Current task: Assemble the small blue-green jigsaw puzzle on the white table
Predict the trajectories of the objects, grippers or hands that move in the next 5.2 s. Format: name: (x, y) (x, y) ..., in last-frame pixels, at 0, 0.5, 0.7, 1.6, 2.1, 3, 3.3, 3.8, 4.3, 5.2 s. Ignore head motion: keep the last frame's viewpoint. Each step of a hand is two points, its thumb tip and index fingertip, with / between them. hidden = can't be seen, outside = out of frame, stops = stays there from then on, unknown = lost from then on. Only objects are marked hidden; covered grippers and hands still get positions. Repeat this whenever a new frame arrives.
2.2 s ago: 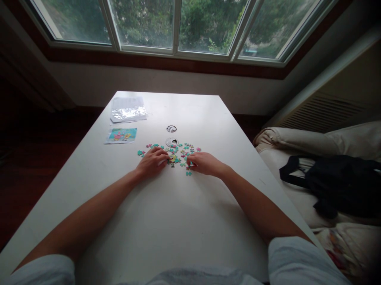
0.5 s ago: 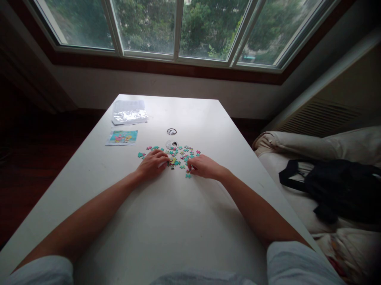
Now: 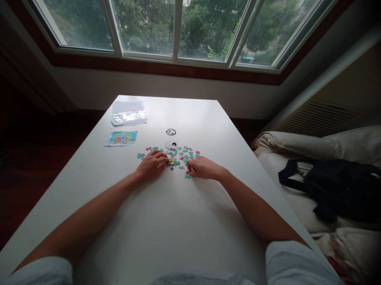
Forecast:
small teal puzzle piece: (188, 170) (186, 167) (183, 163) (166, 158) (168, 158) (168, 160) (168, 160) (168, 161) hidden hidden
left hand: (165, 164)/(171, 163) (166, 164)/(171, 163) (165, 164)/(171, 163) (160, 158)/(161, 159) (164, 162)/(166, 159) (165, 161)/(166, 158) (165, 160)/(165, 159) (165, 160)/(166, 159) (165, 161)/(167, 161) (166, 163)/(170, 162)
right hand: (191, 174)/(191, 171) (192, 173)/(192, 173) (190, 169)/(185, 169) (171, 159)/(167, 160) (171, 161)/(169, 158) (170, 163)/(170, 159) (170, 163)/(170, 159) (171, 161)/(171, 157) (192, 146)/(190, 145) (193, 154)/(191, 151)

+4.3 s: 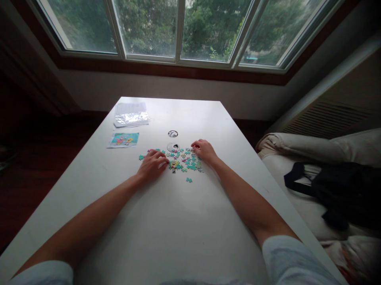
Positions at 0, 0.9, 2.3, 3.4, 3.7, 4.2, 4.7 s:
small green puzzle piece: (193, 150) (193, 153) (192, 154) (169, 163) (173, 162) stops
right hand: (194, 148)/(192, 147) (195, 156)/(193, 154) (194, 155)/(191, 154) (173, 167)/(170, 167) (174, 162)/(174, 163) (175, 166)/(175, 165) (176, 165)/(175, 165)

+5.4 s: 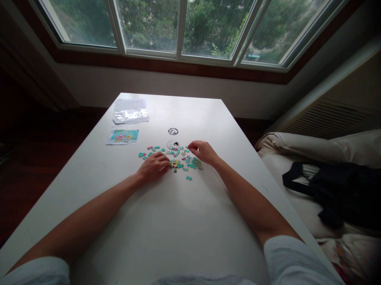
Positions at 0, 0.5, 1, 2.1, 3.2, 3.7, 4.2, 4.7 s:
left hand: (169, 167)/(172, 168) (169, 166)/(171, 169) (169, 166)/(171, 168) (169, 166)/(171, 167) (169, 166)/(172, 167) (169, 166)/(172, 168) (164, 159)/(166, 161) (172, 171)/(176, 170)
right hand: (191, 150)/(189, 150) (192, 151)/(189, 151) (203, 169)/(206, 166) (198, 168)/(204, 170) (190, 150)/(189, 148) (190, 151)/(189, 148) stops

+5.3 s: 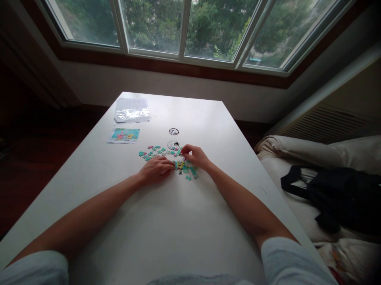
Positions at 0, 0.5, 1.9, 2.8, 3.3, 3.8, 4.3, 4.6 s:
small blue-green puzzle piece: (182, 154) (175, 161) (177, 165) hidden hidden hidden hidden hidden
small teal puzzle piece: hidden hidden (198, 178) (195, 178) (195, 179) (189, 177) (172, 163) (173, 166)
left hand: (171, 171)/(176, 171) (170, 172)/(175, 172) (170, 168)/(176, 167) (167, 165)/(171, 164) stops
right hand: (184, 154)/(182, 154) (178, 160)/(175, 160) (184, 157)/(183, 158) (197, 182)/(201, 182) (197, 183)/(194, 180) (192, 180)/(189, 179) (175, 167)/(172, 167) (176, 168)/(174, 167)

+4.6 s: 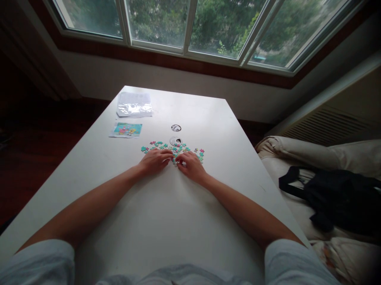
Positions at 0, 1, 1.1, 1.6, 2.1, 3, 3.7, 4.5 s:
small teal puzzle piece: (175, 162) (173, 161) (173, 160) (174, 163) (173, 166) (169, 168) stops
small blue-green puzzle piece: hidden hidden hidden hidden (149, 154) (149, 154) (150, 154) (154, 161)
left hand: (169, 160)/(174, 159) (169, 160)/(174, 158) (169, 159)/(174, 158) (153, 145)/(156, 145) (149, 152)/(149, 152) (148, 149)/(150, 150) (149, 155)/(149, 154) (155, 163)/(149, 162)

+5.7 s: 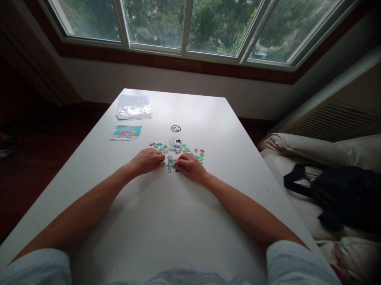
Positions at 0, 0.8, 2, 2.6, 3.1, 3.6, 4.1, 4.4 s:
small blue-green puzzle piece: (164, 163) (172, 162) (175, 163) hidden hidden hidden hidden hidden
left hand: (161, 161)/(161, 163) (171, 164)/(171, 166) (173, 171)/(173, 169) stops
right hand: (176, 167)/(174, 168) (179, 158)/(178, 160) (180, 160)/(178, 162) (178, 160)/(177, 162) (177, 163)/(175, 162) stops

